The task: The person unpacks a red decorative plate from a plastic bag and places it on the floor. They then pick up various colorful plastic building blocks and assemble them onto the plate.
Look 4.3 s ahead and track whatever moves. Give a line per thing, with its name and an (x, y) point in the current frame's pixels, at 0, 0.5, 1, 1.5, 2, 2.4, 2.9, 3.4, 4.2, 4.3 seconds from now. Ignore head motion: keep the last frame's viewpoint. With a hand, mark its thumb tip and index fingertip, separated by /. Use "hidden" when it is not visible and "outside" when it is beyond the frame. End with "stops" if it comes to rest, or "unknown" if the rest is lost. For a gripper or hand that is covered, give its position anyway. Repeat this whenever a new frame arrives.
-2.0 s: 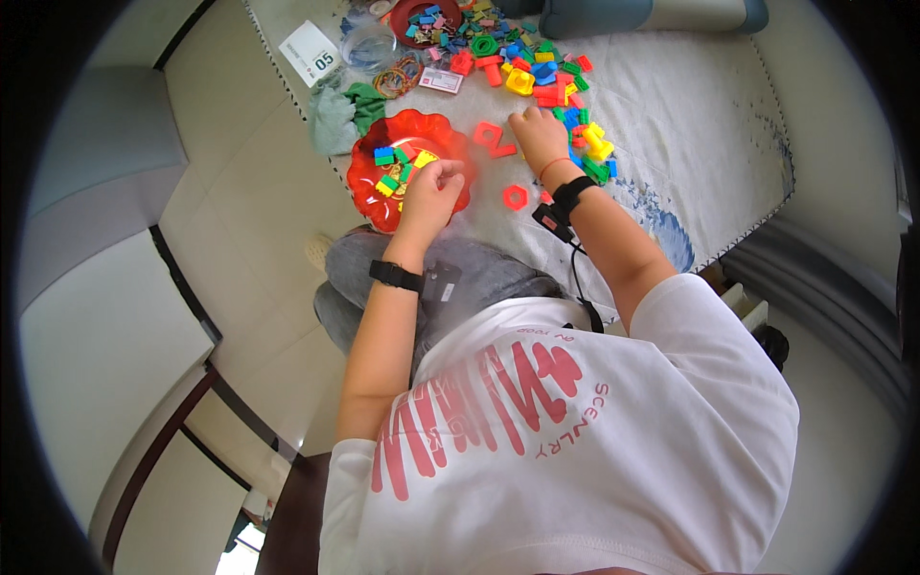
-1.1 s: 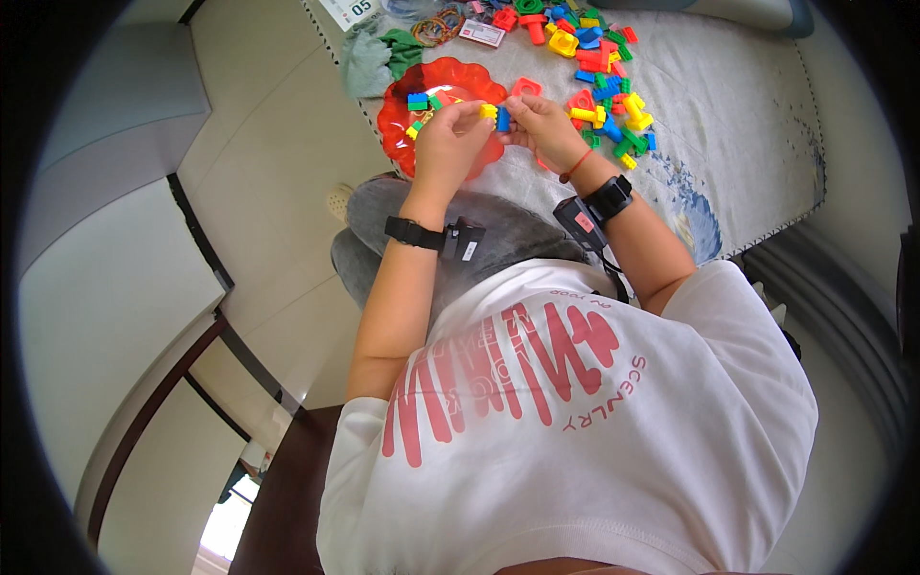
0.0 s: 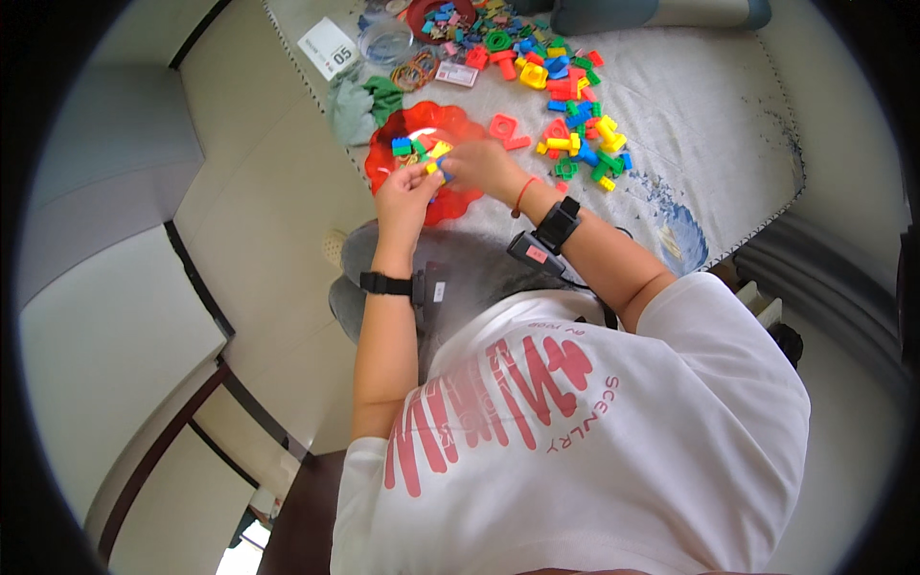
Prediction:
yellow building block: (431, 168) (422, 149) hidden hidden hidden hidden hidden hidden hidden hidden
blue building block: (440, 164) (420, 142) stops
green plastic nut: (497, 40) (497, 40) (504, 45) (500, 82) (464, 104) stops
red plastic bolt: (505, 63) (505, 63) (505, 63) (505, 63) (505, 63) (505, 63) (505, 75) (486, 88) stops
green building block: hidden hidden hidden hidden (502, 110) (462, 136) (454, 141) (449, 145) stops
yellow building block: hidden hidden hidden hidden hidden hidden (545, 49) (548, 51) (458, 145) (458, 146)
left hand: (438, 173)/(434, 166) (422, 154)/(411, 141) (438, 149)/(435, 138) (461, 141)/(456, 126) (466, 151)/(457, 137) (472, 143)/(460, 127) (465, 146)/(455, 135) (462, 151)/(448, 137) (447, 156)/(439, 138) (447, 156)/(439, 139)
right hand: (445, 168)/(440, 164) (494, 73)/(498, 59) (500, 56)/(511, 40) (515, 76)/(498, 85) (508, 115)/(506, 98) (470, 128)/(470, 134) (511, 77)/(514, 70) (532, 77)/(533, 67) (466, 144)/(458, 134) (465, 145)/(457, 135)

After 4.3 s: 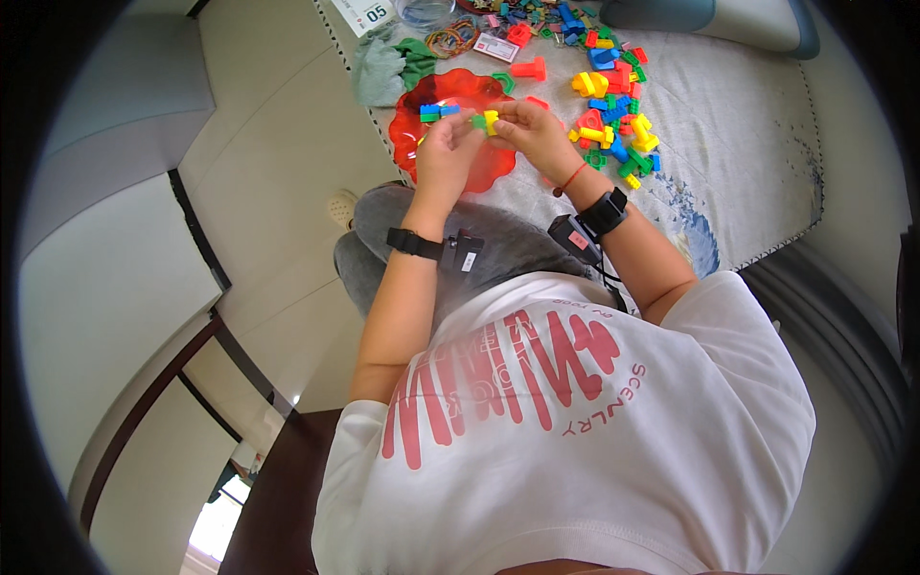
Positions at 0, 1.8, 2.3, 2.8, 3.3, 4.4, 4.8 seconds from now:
blue plastic bolt: (602, 59) (580, 54) (545, 77) stops
green building block: hidden hidden hidden (574, 56) (493, 100) (490, 121) (485, 112)
yellow building block: hidden hidden hidden hidden hidden (589, 81) (533, 77)
left hand: (477, 131)/(471, 112) (487, 132)/(479, 116) (487, 127)/(480, 112) (492, 125)/(486, 111) (496, 106)/(494, 96) (495, 127)/(490, 114) (491, 121)/(484, 105)
right hand: (498, 122)/(490, 110) (580, 64)/(590, 51) (576, 56)/(589, 33) (564, 60)/(583, 44) (502, 108)/(502, 104) (585, 79)/(590, 62) (546, 69)/(530, 65)

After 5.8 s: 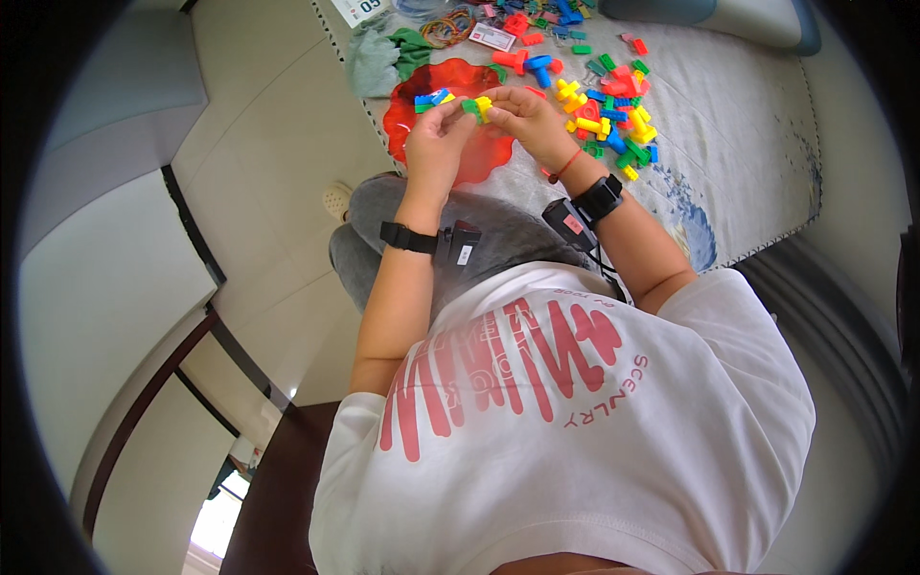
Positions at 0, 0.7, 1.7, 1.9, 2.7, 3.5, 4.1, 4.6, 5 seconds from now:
yellow building block: (483, 106) (475, 114) (457, 127) hidden hidden hidden hidden hidden hidden
green building block: (581, 49) (581, 49) (581, 49) (581, 52) (456, 105) (470, 111) (468, 117) (460, 133) (443, 125)
green building block: (607, 62) (607, 62) hidden hidden (498, 111) (481, 111) (477, 116) (471, 138) (455, 120)
left hand: (470, 116)/(464, 102) (468, 126)/(463, 113) (474, 125)/(468, 111) (477, 125)/(473, 111) (456, 109)/(457, 103) (471, 115)/(466, 107) (469, 121)/(463, 114) (461, 133)/(455, 125) (450, 123)/(443, 108)
right hand: (488, 110)/(480, 98) (480, 121)/(479, 116) (594, 53)/(593, 43) (580, 55)/(578, 44) (499, 111)/(487, 98) (486, 111)/(480, 94) (482, 112)/(480, 107) (474, 134)/(466, 124) (595, 96)/(597, 88)

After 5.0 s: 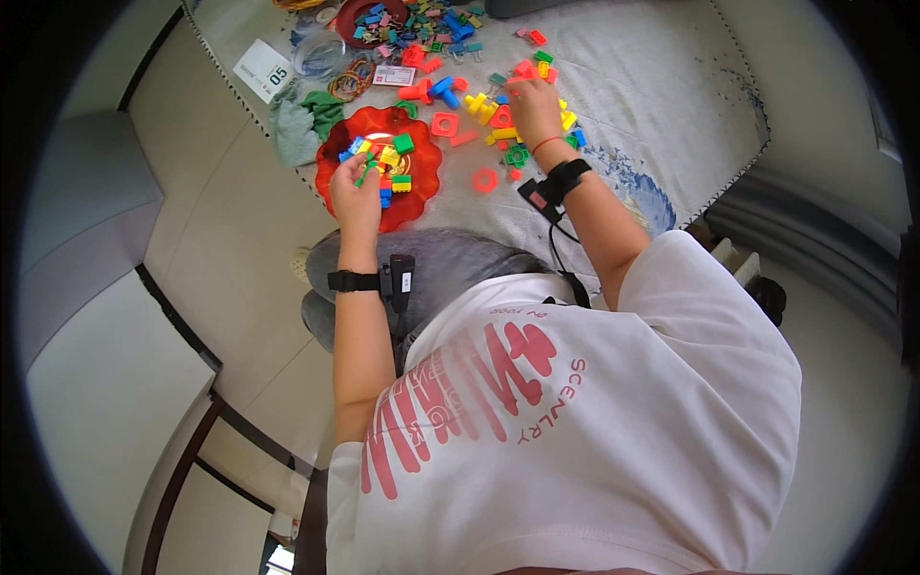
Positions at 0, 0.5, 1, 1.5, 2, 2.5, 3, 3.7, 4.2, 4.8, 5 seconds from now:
red building block: hidden hidden hidden (421, 141) (373, 165) (388, 169) (388, 169) (354, 192) hidden hidden hidden
red building block: hidden hidden hidden (446, 139) (408, 150) (403, 153) (396, 163) (357, 186) hidden hidden hidden
red building block: hidden hidden hidden hidden hidden hidden hidden hidden (395, 150) (383, 171) (374, 165)
red building block: hidden hidden hidden hidden hidden hidden hidden hidden hidden (424, 64) (448, 82)
left hand: (373, 171)/(364, 158) (392, 170)/(386, 156) (410, 170)/(407, 160) (418, 156)/(411, 142) (375, 164)/(376, 160) (396, 172)/(381, 157) (393, 176)/(387, 164) (368, 182)/(353, 170) (396, 157)/(398, 148) (371, 164)/(374, 157) (377, 163)/(373, 157)
right hand: (504, 101)/(505, 92) (501, 99)/(508, 89) (513, 71)/(517, 68) (428, 148)/(434, 130) (415, 160)/(401, 147) (410, 157)/(400, 141) (406, 168)/(401, 156) (452, 82)/(453, 73) (411, 145)/(412, 143) (428, 73)/(434, 67) (442, 87)/(454, 82)

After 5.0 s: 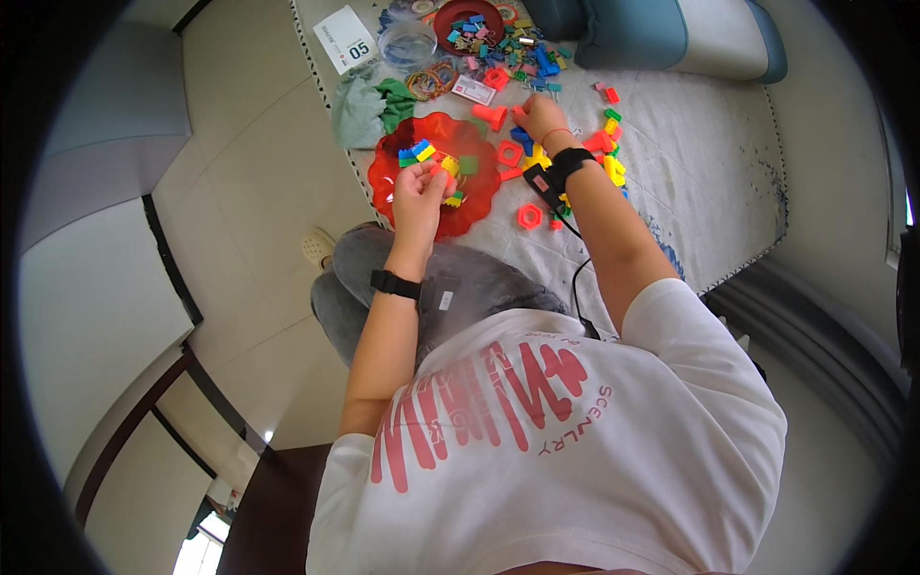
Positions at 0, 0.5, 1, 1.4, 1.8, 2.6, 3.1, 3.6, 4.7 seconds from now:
red building block: (437, 171) (445, 164) (439, 165) (443, 170) (441, 172) (418, 174) hidden hidden hidden
red building block: (519, 111) (456, 157) (464, 166) (454, 166) (452, 172) (425, 169) hidden hidden hidden
red building block: hidden hidden hidden hidden hidden hidden hidden (522, 91) (486, 175)
red building block: hidden hidden hidden hidden hidden (611, 95) (611, 95) (611, 95) (569, 95)
left hand: (442, 171)/(437, 163) (448, 173)/(443, 161) (438, 172)/(434, 157) (441, 178)/(435, 163) (439, 178)/(435, 166) (423, 175)/(410, 160) (435, 179)/(429, 168) (443, 177)/(441, 166) (483, 175)/(487, 168)
right hand: (512, 113)/(524, 113) (459, 168)/(461, 151) (470, 166)/(460, 152) (457, 173)/(456, 156) (457, 177)/(454, 165) (505, 102)/(507, 94) (492, 96)/(504, 72) (510, 105)/(520, 95) (554, 124)/(564, 99)

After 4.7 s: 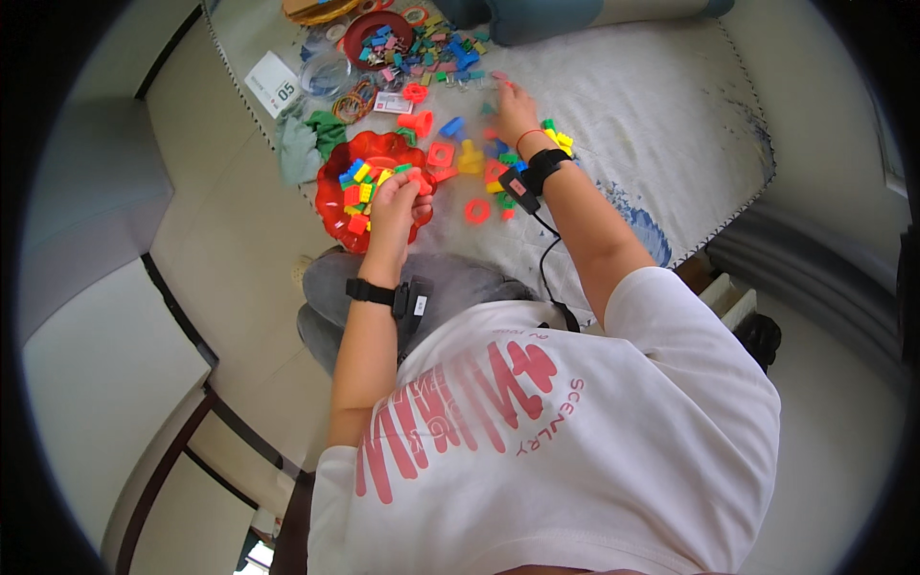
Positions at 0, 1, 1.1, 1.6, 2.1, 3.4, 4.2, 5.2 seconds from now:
red building block: (418, 180) (410, 178) (408, 178) (394, 176) (401, 174) (376, 194) hidden hidden
red building block: (500, 78) (442, 136) (429, 158) (414, 171) (411, 174) (380, 190) hidden hidden
green building block: hidden hidden (473, 115) (473, 115) (473, 115) (479, 116) (409, 196) (391, 201)
red building block: hidden hidden hidden hidden hidden hidden (518, 116) (414, 189)
left hand: (414, 181)/(420, 173) (412, 184)/(404, 165) (409, 184)/(401, 164) (400, 181)/(396, 168) (403, 185)/(397, 167) (388, 197)/(379, 182) (417, 195)/(413, 183) (404, 202)/(400, 191)
right hand: (492, 111)/(497, 83) (443, 144)/(443, 132) (433, 164)/(428, 155) (419, 176)/(414, 165) (413, 182)/(413, 168) (485, 118)/(486, 105) (510, 134)/(511, 117) (417, 199)/(418, 184)

